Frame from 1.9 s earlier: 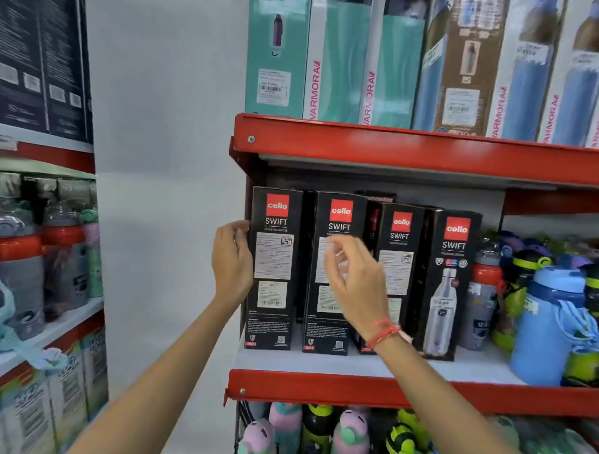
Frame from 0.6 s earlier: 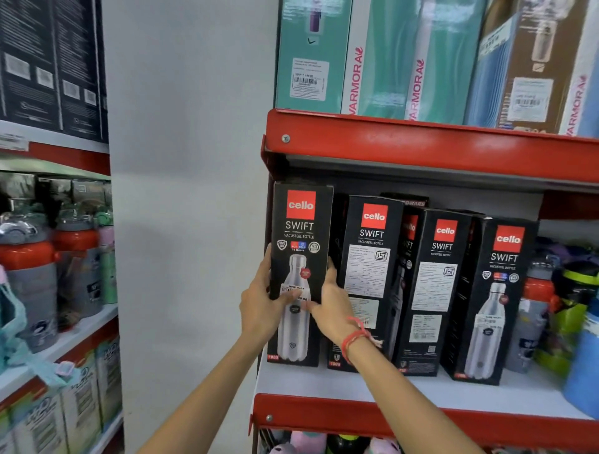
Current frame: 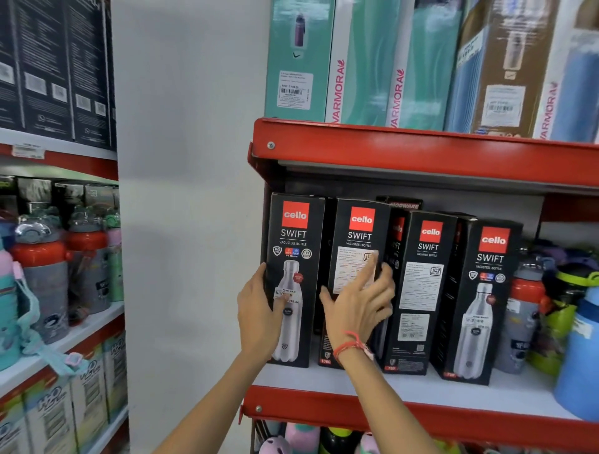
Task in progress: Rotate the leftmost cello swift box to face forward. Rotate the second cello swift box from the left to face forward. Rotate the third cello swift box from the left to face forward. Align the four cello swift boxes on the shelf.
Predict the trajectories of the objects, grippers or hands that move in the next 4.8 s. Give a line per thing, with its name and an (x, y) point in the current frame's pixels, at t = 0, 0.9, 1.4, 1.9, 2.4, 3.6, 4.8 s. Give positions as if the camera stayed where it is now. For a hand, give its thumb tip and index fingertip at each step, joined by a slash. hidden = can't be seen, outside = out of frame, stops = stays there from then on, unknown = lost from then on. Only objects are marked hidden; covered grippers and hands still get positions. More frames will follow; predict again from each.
left hand: (285, 293)/(262, 263) (362, 316)/(335, 257) (363, 297)/(327, 249) (346, 296)/(331, 251) (386, 304)/(372, 270) (411, 304)/(388, 259) (261, 301)/(264, 283)
right hand: (320, 292)/(372, 261) (373, 313)/(397, 239) (365, 286)/(385, 229) (400, 268)/(413, 246) (399, 308)/(467, 266) (422, 304)/(440, 253) (304, 307)/(319, 290)

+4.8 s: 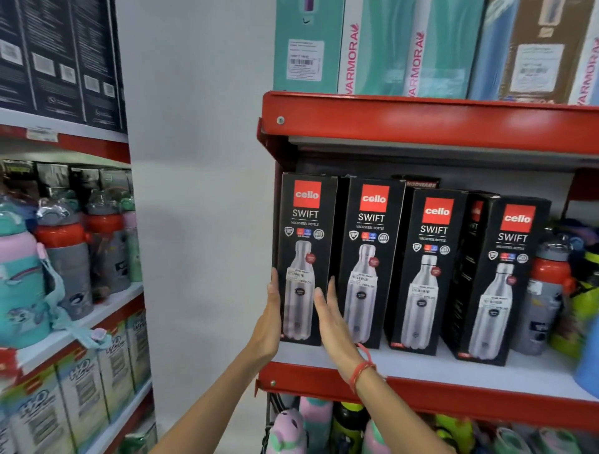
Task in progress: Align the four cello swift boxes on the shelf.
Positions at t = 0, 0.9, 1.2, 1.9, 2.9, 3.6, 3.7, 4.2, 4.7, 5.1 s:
black Cello Swift bottle box: (303, 259) (306, 273) stops
black Cello Swift bottle box: (368, 262) (368, 262) (368, 262) (368, 264) (379, 276) stops
black Cello Swift bottle box: (426, 271) (426, 271) (426, 271) (426, 271) (426, 271) (428, 271) (430, 271) (454, 287) stops
left hand: (273, 280)/(276, 264) (266, 318)/(275, 289) (346, 326)/(344, 299) (372, 310)/(342, 300) (357, 332)/(348, 321) (440, 294)/(402, 289) (437, 292)/(402, 286) (460, 325)/(429, 294) (462, 341)/(431, 312) (529, 339)/(498, 313)
right hand: (316, 287)/(332, 270) (331, 322)/(340, 293) (390, 310)/(383, 300) (396, 304)/(387, 300) (429, 332)/(404, 328) (454, 303)/(452, 294) (453, 301)/(453, 286) (480, 333)/(481, 302) (481, 346)/(486, 310) (537, 331)/(527, 316)

